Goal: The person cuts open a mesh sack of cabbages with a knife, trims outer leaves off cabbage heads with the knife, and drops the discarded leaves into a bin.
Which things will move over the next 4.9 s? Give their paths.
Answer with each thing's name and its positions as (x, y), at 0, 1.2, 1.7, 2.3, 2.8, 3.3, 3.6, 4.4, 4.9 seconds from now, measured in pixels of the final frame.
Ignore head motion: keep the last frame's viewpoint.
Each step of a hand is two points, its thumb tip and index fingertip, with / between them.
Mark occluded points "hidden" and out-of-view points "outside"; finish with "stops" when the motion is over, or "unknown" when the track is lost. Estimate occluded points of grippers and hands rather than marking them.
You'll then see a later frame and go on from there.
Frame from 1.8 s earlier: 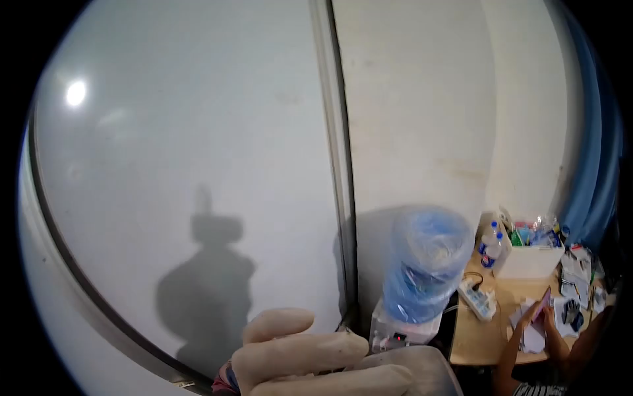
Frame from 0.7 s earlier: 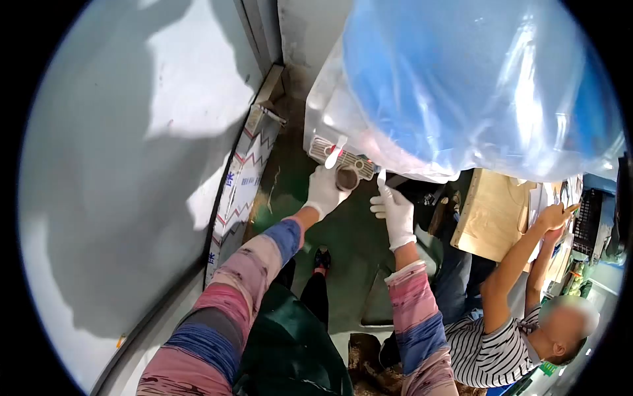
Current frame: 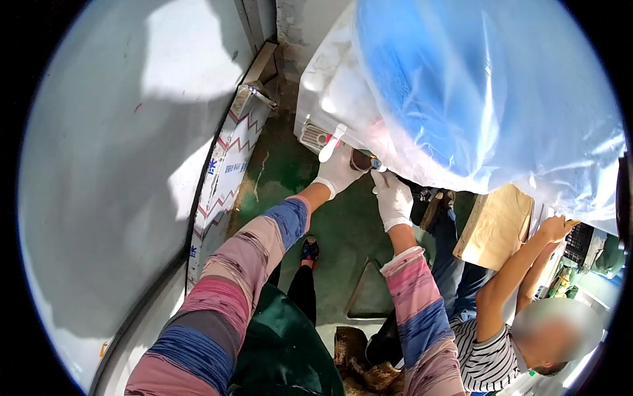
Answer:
small steel cup: (362, 159) (361, 161) (363, 162) (362, 163) (357, 165) (358, 276) (375, 365) outside outside
left hand: (367, 167)/(360, 147) (360, 161)/(359, 151) (361, 167)/(358, 149) (358, 163)/(359, 154) (360, 176)/(357, 156) (352, 286)/(367, 260) (364, 369)/(389, 360) outside outside
right hand: (374, 175)/(379, 179) (376, 178)/(369, 173) (377, 178)/(368, 172) (382, 181)/(368, 173) (377, 221)/(365, 212) (334, 334)/(328, 327) (336, 361)/(332, 352) outside outside

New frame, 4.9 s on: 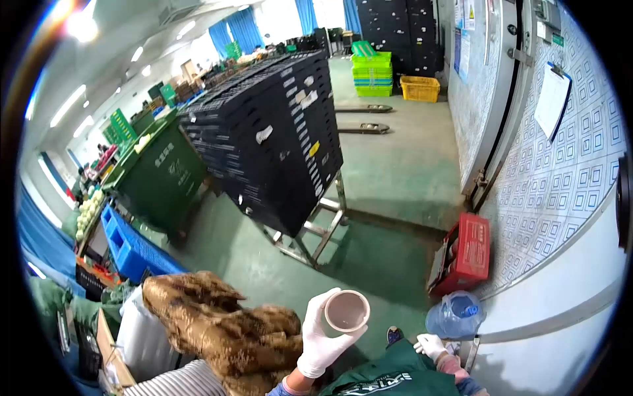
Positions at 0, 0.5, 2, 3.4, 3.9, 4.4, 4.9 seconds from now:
small steel cup: (346, 311) (408, 152) (396, 31) (353, 24) (344, 21) (327, 25) (296, 31)
left hand: (363, 326)/(338, 294) (424, 166)/(400, 140) (395, 34)/(396, 30) (349, 26)/(350, 22) (343, 23)/(344, 19) (329, 24)/(329, 21) (297, 30)/(296, 27)
right hand: (419, 336)/(414, 340) (444, 261)/(440, 264) (429, 130)/(428, 134) (386, 103)/(386, 107) (370, 90)/(370, 94) (359, 98)/(359, 101) (326, 91)/(327, 94)

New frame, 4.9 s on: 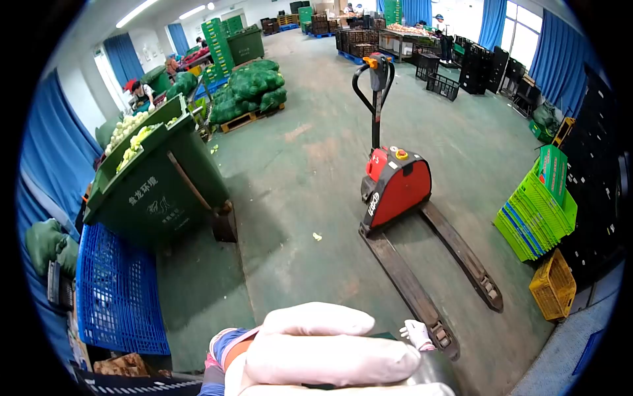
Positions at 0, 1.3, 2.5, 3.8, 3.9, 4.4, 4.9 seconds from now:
small steel cup: (433, 374) (265, 50) (218, 45) (143, 101) (144, 100) (150, 118) (136, 146)
left hand: outside (262, 54)/(260, 45) (220, 44)/(220, 44) (146, 101)/(140, 99) (146, 101)/(142, 100) (152, 118)/(147, 119) (138, 145)/(135, 148)
right hand: (407, 322)/(402, 324) (334, 190)/(334, 195) (274, 122)/(275, 125) (217, 108)/(218, 111) (214, 110)/(216, 112) (192, 109)/(193, 110) (138, 110)/(135, 110)

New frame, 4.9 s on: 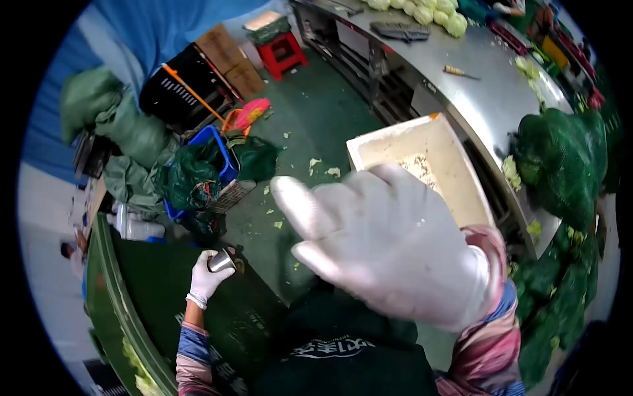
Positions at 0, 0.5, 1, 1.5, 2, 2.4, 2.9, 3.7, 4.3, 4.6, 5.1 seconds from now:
small steel cup: (222, 262) (230, 129) (282, 58) (346, 41) hidden hidden hidden hidden hidden hidden hidden
left hand: (231, 271)/(217, 257) (236, 133)/(227, 122) (286, 57)/(281, 58) (347, 42)/(344, 39) (387, 44)/(388, 39) (381, 46)/(384, 43) (381, 46)/(384, 44) (378, 45)/(383, 43) (367, 55)/(371, 54) (353, 50)/(353, 45) (368, 36)/(370, 27)
right hand: (322, 244)/(295, 188) (206, 60)/(207, 39) (381, 48)/(384, 38) (391, 50)/(397, 42) (391, 50)/(398, 42) (391, 48)/(396, 41) (394, 50)/(397, 42) (394, 49)/(396, 42) (390, 52)/(393, 42) (390, 50)/(395, 42) (387, 40)/(398, 36)

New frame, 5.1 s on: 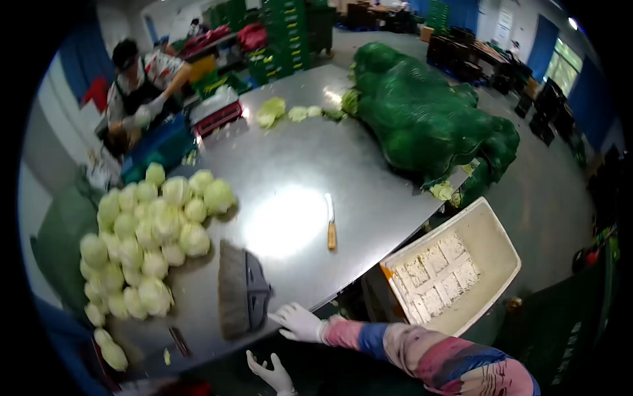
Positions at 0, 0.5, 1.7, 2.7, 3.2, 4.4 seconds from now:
green mesh sack of cabbages: (430, 114) (430, 114) (430, 114) (430, 114) (418, 110) (374, 121)
loose cabbage with dark outer leaves: (351, 102) (351, 102) (351, 102) (318, 155) (283, 193) (283, 193)
left hand: (272, 357)/(248, 351) (292, 294)/(274, 279) (350, 127)/(341, 112) (327, 142)/(335, 123) (413, 60)/(404, 57) (343, 78)/(335, 88)
right hand: (283, 332)/(271, 314) (388, 312)/(404, 296) (440, 118)/(451, 103) (447, 118)/(449, 105) (443, 119)/(448, 106) (447, 137)/(454, 123)

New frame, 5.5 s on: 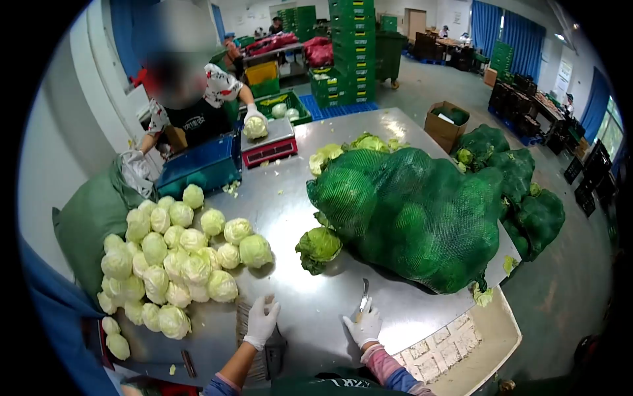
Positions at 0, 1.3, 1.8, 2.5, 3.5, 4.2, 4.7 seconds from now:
knife with wooden handle: (364, 298) (401, 184) (394, 196) hidden hidden hidden (491, 255)
green mesh sack of cabbages: (410, 213) (407, 216) (406, 215) (406, 214) (415, 214) (420, 216) (426, 217)
left hand: (278, 306)/(272, 298) (354, 184)/(338, 169) (354, 184)/(340, 170) (345, 181)/(336, 171) (338, 179)/(333, 171) (468, 258)/(455, 260) (455, 270)/(444, 272)
right hand: (347, 318)/(371, 300) (409, 198)/(414, 192) (414, 205)/(414, 204) (474, 228)/(472, 222) (534, 232)/(531, 231) (524, 243)/(524, 244) (504, 268)/(503, 268)

